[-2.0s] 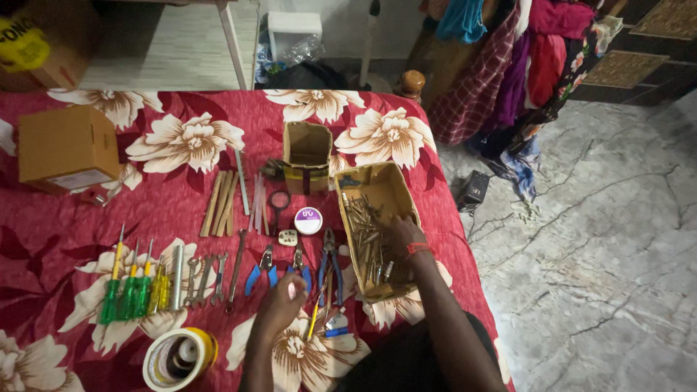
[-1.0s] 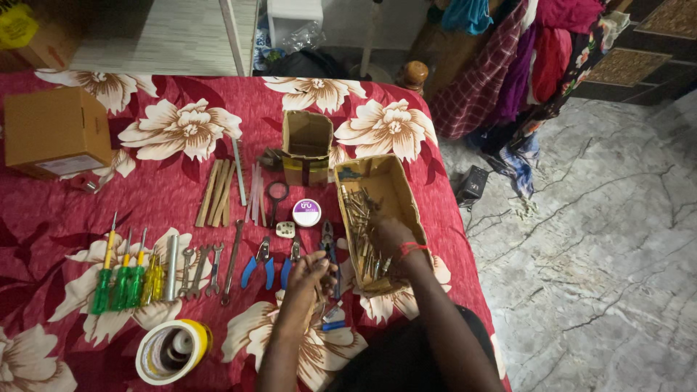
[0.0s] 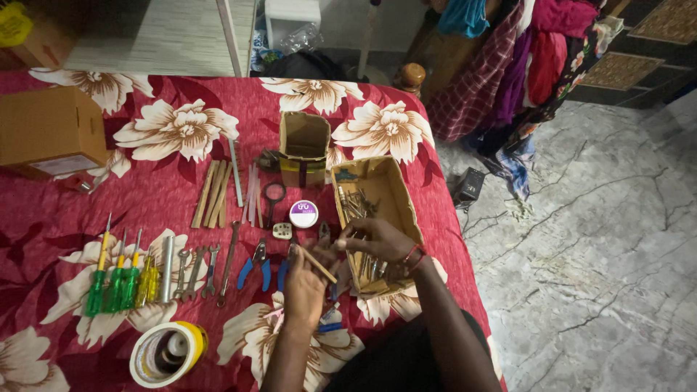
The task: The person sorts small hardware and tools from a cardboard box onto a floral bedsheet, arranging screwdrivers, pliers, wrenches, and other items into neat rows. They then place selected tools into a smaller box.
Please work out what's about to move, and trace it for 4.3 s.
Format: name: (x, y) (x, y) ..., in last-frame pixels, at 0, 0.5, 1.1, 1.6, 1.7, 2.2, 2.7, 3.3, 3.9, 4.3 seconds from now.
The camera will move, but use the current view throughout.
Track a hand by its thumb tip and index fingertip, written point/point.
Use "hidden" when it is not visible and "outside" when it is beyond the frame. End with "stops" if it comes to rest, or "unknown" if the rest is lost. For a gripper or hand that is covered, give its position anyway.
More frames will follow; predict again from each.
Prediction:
long cardboard box of nails: (377, 218) (377, 218) (377, 218) (377, 218) (377, 218) (377, 218) (377, 218) (377, 218) (383, 226) (380, 198)
short wooden stick: (318, 265) (307, 271) (308, 275) (309, 275) (310, 274) (309, 277) (313, 292) (324, 284) hidden hidden
cream clothes peg: hidden hidden hidden (403, 262) (403, 262) (363, 270) (318, 280) (321, 301) (314, 323) (314, 323)
left hand: (301, 251)/(314, 244) (307, 257)/(312, 252) (309, 257)/(315, 253) (311, 257)/(316, 253) (309, 256)/(314, 251) (309, 253)/(314, 249) (318, 260)/(323, 258) (333, 307)/(318, 290) (365, 275)/(351, 267) (356, 246)/(350, 242)
right hand: (343, 241)/(343, 239) (376, 231)/(375, 223) (378, 222)/(382, 210) (375, 226)/(378, 215) (387, 219)/(386, 212) (393, 247)/(395, 232) (363, 223)/(361, 208) (377, 212)/(378, 200) (414, 232)/(419, 230) (412, 203)/(415, 202)

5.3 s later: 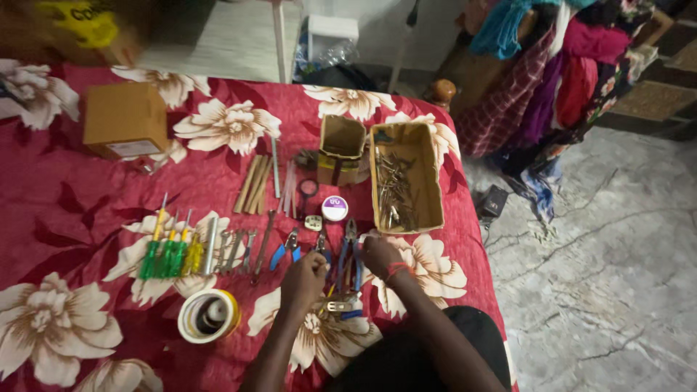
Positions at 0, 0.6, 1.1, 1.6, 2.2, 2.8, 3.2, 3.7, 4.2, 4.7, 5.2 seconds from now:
small open cardboard box: (341, 148) (341, 148) (341, 148) (341, 148) (341, 148) (341, 148) (341, 148) (337, 151) (346, 202) (374, 261) (352, 252)
large blue-handled pliers: (350, 250) (345, 247) (350, 238) (310, 237) (275, 251) (231, 245) (222, 248) (230, 238) (236, 236) (262, 247) (266, 246)
purple and white round tub: (334, 208) (334, 208) (334, 208) (334, 208) (322, 210) (236, 195) (203, 199) stops
left hand: (327, 265)/(322, 263) (332, 283)/(325, 281) (329, 268)/(318, 257) (331, 256)/(317, 243) (285, 248)/(285, 244) (250, 245)/(252, 242) (238, 244)/(237, 238) (248, 243)/(239, 228) (242, 234)/(248, 224) (260, 238)/(268, 228) (270, 237)/(276, 231)
right hand: (361, 248)/(368, 247) (350, 254)/(350, 260) (364, 250)/(361, 252) (331, 266)/(329, 257) (316, 219)/(313, 198) (230, 210)/(224, 182) (198, 214)/(186, 194) (316, 175)/(323, 139) (344, 233)/(328, 221) (369, 295)/(353, 283) (354, 288)/(337, 276)

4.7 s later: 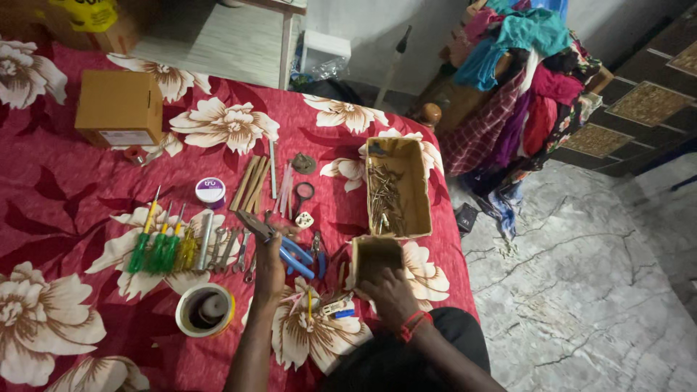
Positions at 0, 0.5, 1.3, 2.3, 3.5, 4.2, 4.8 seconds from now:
small open cardboard box: (376, 265) (355, 255) (367, 247) (366, 241) (367, 259) (363, 261) (361, 256)
large blue-handled pliers: (278, 243) (281, 242) (320, 236) hidden hidden hidden hidden
silver metal tube: (204, 241) (204, 241) (204, 241) (204, 241) (204, 241) (212, 226) (215, 231)
left hand: (276, 234)/(283, 226) (286, 234)/(291, 229) (326, 240)/(325, 224) (378, 246)/(378, 236) (356, 272)/(353, 260) (206, 244)/(203, 245) (210, 250)/(204, 249)
right hand: (374, 295)/(360, 283) (360, 287)/(345, 276) (391, 249)/(390, 234) (384, 258)/(379, 250) (367, 293)/(360, 280) (371, 294)/(365, 274) (372, 288)/(370, 271)

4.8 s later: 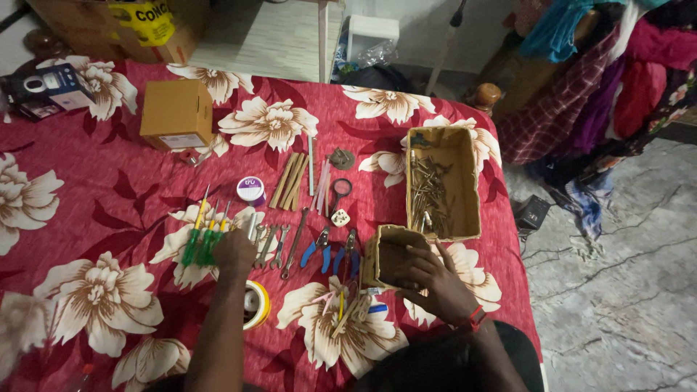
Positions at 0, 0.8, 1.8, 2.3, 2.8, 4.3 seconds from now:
silver metal tube: (252, 226) (384, 245) hidden hidden (392, 279) (392, 279)
light blue wire cutter: (318, 248) (318, 248) (318, 248) (318, 248) (318, 248) (343, 252)
left hand: (248, 245)/(243, 243) (386, 250)/(383, 238) (382, 265)/(389, 266) (384, 268)/(393, 265) (309, 243)/(305, 240) (358, 246)/(345, 232)
right hand: (400, 295)/(398, 277) (403, 293)/(404, 253) (401, 295)/(401, 275) stops

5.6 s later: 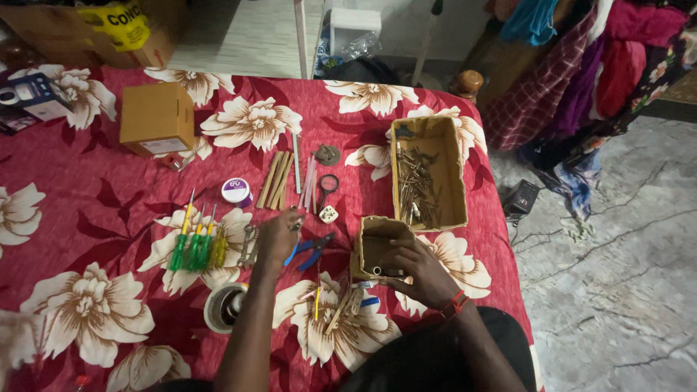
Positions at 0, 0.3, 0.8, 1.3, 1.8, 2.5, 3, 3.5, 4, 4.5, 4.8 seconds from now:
light blue wire cutter: (292, 242) (313, 244) (310, 244) (315, 249) (315, 251) (312, 247) (303, 244) (308, 244) stops
left hand: (299, 224)/(297, 214) (306, 241)/(312, 230) (307, 253)/(301, 237) (321, 269)/(309, 249) (327, 279)/(302, 245) (318, 263)/(307, 241) (283, 240)/(298, 243) (314, 267)/(301, 229) (310, 267)/(305, 237) (314, 266)/(309, 237) (313, 258)/(307, 226)

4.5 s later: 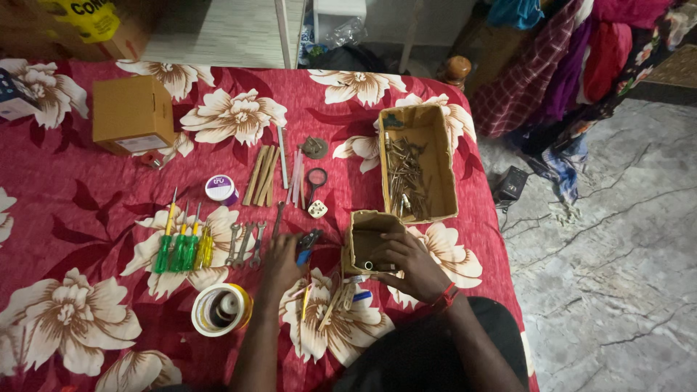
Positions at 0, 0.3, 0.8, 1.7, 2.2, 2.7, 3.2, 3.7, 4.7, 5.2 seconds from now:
small open cardboard box: (372, 243) (374, 244) (375, 248) (386, 237) stops
light blue wire cutter: (305, 245) (302, 242) (297, 238) (347, 235) (351, 226) (355, 225) (342, 213) (338, 220) (330, 227) (340, 230)
dark blue wire cutter: (307, 244) (303, 245) (303, 240) (355, 236) (373, 226) (370, 225) (381, 221) (379, 218) (377, 220) (385, 222)
left hand: (305, 261)/(299, 232) (304, 254)/(296, 222) (278, 253)/(296, 222) (333, 245)/(355, 221) (347, 235)/(352, 216) (348, 230)/(350, 215) (333, 224)/(330, 211) (330, 227)/(326, 209) (338, 231)/(342, 207) (340, 234)/(352, 216)
right hand: (378, 279)/(373, 260) (376, 278)/(374, 259) (369, 285)/(371, 239) (366, 259)/(371, 233) (377, 239)/(378, 230) (380, 239)/(378, 230) (391, 236)/(388, 230) (390, 234)/(386, 230) (389, 236)/(385, 232) (396, 232)/(387, 227)

